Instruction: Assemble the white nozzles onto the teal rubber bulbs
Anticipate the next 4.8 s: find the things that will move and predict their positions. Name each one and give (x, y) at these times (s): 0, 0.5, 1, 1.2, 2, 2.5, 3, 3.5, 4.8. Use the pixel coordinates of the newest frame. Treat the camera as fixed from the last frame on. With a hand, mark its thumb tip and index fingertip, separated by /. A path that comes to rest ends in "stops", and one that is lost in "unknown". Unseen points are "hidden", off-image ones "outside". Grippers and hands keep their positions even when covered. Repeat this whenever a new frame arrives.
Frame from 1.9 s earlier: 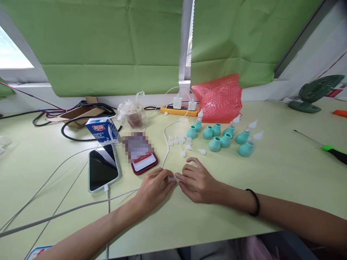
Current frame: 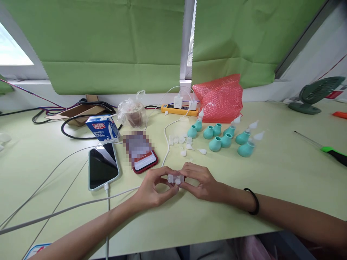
teal rubber bulb: (215, 144) (215, 144) (215, 144) (215, 144) (215, 144) (215, 144) (212, 143) (171, 173) (168, 183)
clear plastic connector: (175, 179) (175, 181) (176, 179) (176, 179) (174, 179) (215, 127) (206, 130) (184, 150) (185, 179)
left hand: (178, 188)/(180, 178) (179, 183)/(181, 181) (177, 176)/(179, 179) (177, 176)/(179, 179) (181, 180)/(178, 181) (177, 181)/(178, 171) (177, 179)/(177, 168) (171, 173)/(174, 166) (181, 188)/(178, 180)
right hand: (180, 185)/(176, 180) (179, 185)/(178, 185) (178, 185)/(178, 185) (178, 185)/(179, 185) (179, 185)/(176, 181) (215, 133)/(214, 131) (206, 135)/(205, 130) (187, 156)/(183, 153) (187, 184)/(185, 187)

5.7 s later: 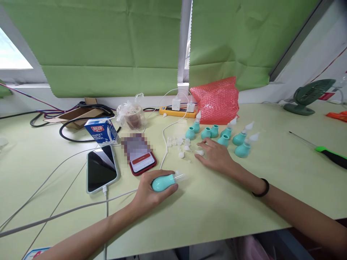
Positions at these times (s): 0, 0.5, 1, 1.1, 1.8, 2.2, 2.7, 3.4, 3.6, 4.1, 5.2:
teal rubber bulb: (163, 183) (161, 182) (161, 182) (162, 183) (165, 190) (164, 189) (175, 175) (178, 129) stops
white pointed nozzle: (200, 152) (191, 166) (188, 176) (189, 178) (189, 183) (188, 183) (186, 155) (179, 114) stops
clear plastic connector: (178, 176) (176, 176) (179, 178) (180, 178) (181, 185) (180, 185) (182, 162) (178, 121) stops
left hand: (177, 185)/(175, 177) (175, 184)/(173, 178) (177, 186)/(175, 181) (178, 188)/(176, 182) (179, 194)/(177, 184) (179, 194)/(178, 184) (175, 184)/(176, 166) (170, 180)/(174, 174) (169, 180)/(175, 175) (170, 180)/(176, 177) (173, 179)/(172, 173)
right hand: (195, 155)/(196, 150) (191, 167)/(191, 165) (192, 184)/(187, 174) (192, 185)/(186, 176) (193, 187)/(187, 185) (193, 189)/(187, 184) (191, 147)/(189, 151) (179, 112)/(180, 114) (180, 112)/(182, 110) (185, 160)/(182, 156) (184, 173)/(177, 164)

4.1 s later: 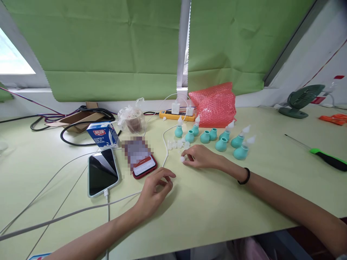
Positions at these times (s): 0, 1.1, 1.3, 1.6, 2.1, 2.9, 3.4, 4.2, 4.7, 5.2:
clear plastic connector: hidden (168, 179) (172, 181) (175, 183) (174, 183) (174, 184) (174, 184) (174, 185) (175, 182) (177, 182)
tiny translucent valve: (189, 164) (189, 164) (189, 164) (184, 170) (178, 179) (179, 181) (179, 182) (178, 183) hidden hidden
left hand: (172, 182)/(177, 179) (175, 181)/(173, 176) (173, 184)/(175, 180) (173, 187)/(175, 181) (175, 186)/(176, 184) (176, 186)/(178, 184) (175, 186)/(179, 185) (175, 186)/(179, 187) (174, 185)/(178, 182) (175, 186)/(177, 181)
right hand: (185, 162)/(182, 159) (185, 175)/(178, 167) (192, 165)/(190, 162) (185, 172)/(183, 172) (182, 184)/(177, 182) (182, 185)/(178, 182) (183, 185)/(178, 183) (183, 188)/(180, 190) (182, 186)/(178, 181) (181, 186)/(179, 181)

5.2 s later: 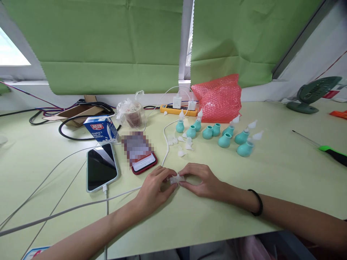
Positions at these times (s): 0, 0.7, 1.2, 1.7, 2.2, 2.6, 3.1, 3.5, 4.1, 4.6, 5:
left hand: (175, 183)/(177, 178) (175, 184)/(179, 180) (175, 183)/(178, 180) (175, 183)/(178, 180) (175, 183)/(177, 179) (175, 183)/(178, 181) (175, 184)/(175, 183) (175, 183)/(176, 183) (180, 184)/(177, 175) (183, 189)/(181, 187) (176, 178)/(179, 171)
right hand: (182, 184)/(179, 178) (181, 186)/(178, 179) (180, 186)/(179, 180) (180, 186)/(178, 181) (180, 185)/(179, 179) (180, 185)/(179, 181) (179, 185)/(178, 181) (180, 185)/(177, 181) (182, 183)/(182, 178) (182, 187)/(180, 186) (198, 161)/(196, 150)

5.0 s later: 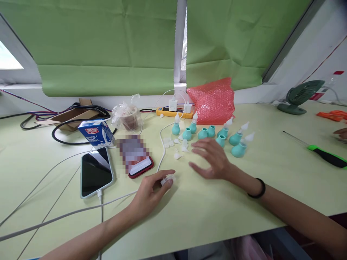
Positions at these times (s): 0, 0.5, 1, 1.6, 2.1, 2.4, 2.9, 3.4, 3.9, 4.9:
teal rubber bulb: (220, 142) (213, 142) (183, 169) (185, 177) (189, 180) (189, 182) (189, 184) (189, 187) (168, 186) (160, 190)
white pointed nozzle: (184, 149) (184, 149) (184, 149) (184, 149) (184, 149) (184, 149) (184, 149) (184, 149) (184, 149) (181, 177)
clear plastic connector: (168, 179) (168, 179) (167, 174) (169, 173) (174, 178) (174, 182) (175, 186) (177, 193) (170, 182) (171, 181)
left hand: (171, 181)/(174, 173) (172, 183)/(173, 175) (169, 178)/(169, 164) (167, 176)/(168, 179) (172, 181)/(170, 174) (175, 182)/(176, 182) (175, 192)/(177, 189) (178, 201)/(183, 192) (172, 187)/(177, 181) (174, 187)/(175, 181)
right hand: (193, 163)/(190, 152) (216, 143)/(213, 139) (182, 178)/(176, 167) (180, 183)/(175, 175) (183, 182)/(180, 178) (185, 182)/(181, 179) (185, 194)/(181, 190) (184, 202)/(181, 195) (187, 156)/(185, 148) (187, 180)/(186, 180)

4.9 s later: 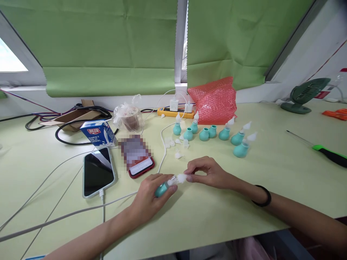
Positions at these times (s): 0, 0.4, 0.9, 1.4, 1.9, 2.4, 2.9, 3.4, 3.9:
teal rubber bulb: (161, 190) (163, 193) (164, 195) (169, 197) (165, 195) (214, 142) (216, 144) stops
white pointed nozzle: (182, 178) (182, 180) (182, 184) (184, 188) (183, 185) (213, 129) (217, 130) (221, 132) (221, 132)
clear plastic connector: (172, 181) (174, 185) (174, 188) (177, 192) (174, 189) (214, 134) (216, 136) (219, 137) (219, 137)
clear plastic connector: (178, 155) (178, 155) (178, 155) (178, 155) (178, 155) (178, 155) (178, 155) (177, 165) (175, 176)
left hand: (175, 187)/(177, 181) (176, 188)/(179, 183) (176, 192)/(179, 186) (178, 193)/(179, 189) (177, 192)/(180, 182) (170, 187)/(179, 172) (171, 189)/(181, 178) (171, 190)/(181, 185) (171, 184)/(178, 174)
right hand: (188, 181)/(187, 180) (185, 186)/(183, 180) (186, 190)/(179, 184) (187, 192)/(183, 194) (184, 189)/(179, 186) (217, 126)/(218, 132) (204, 142)/(203, 136) (179, 163)/(173, 161) (175, 181)/(169, 171)

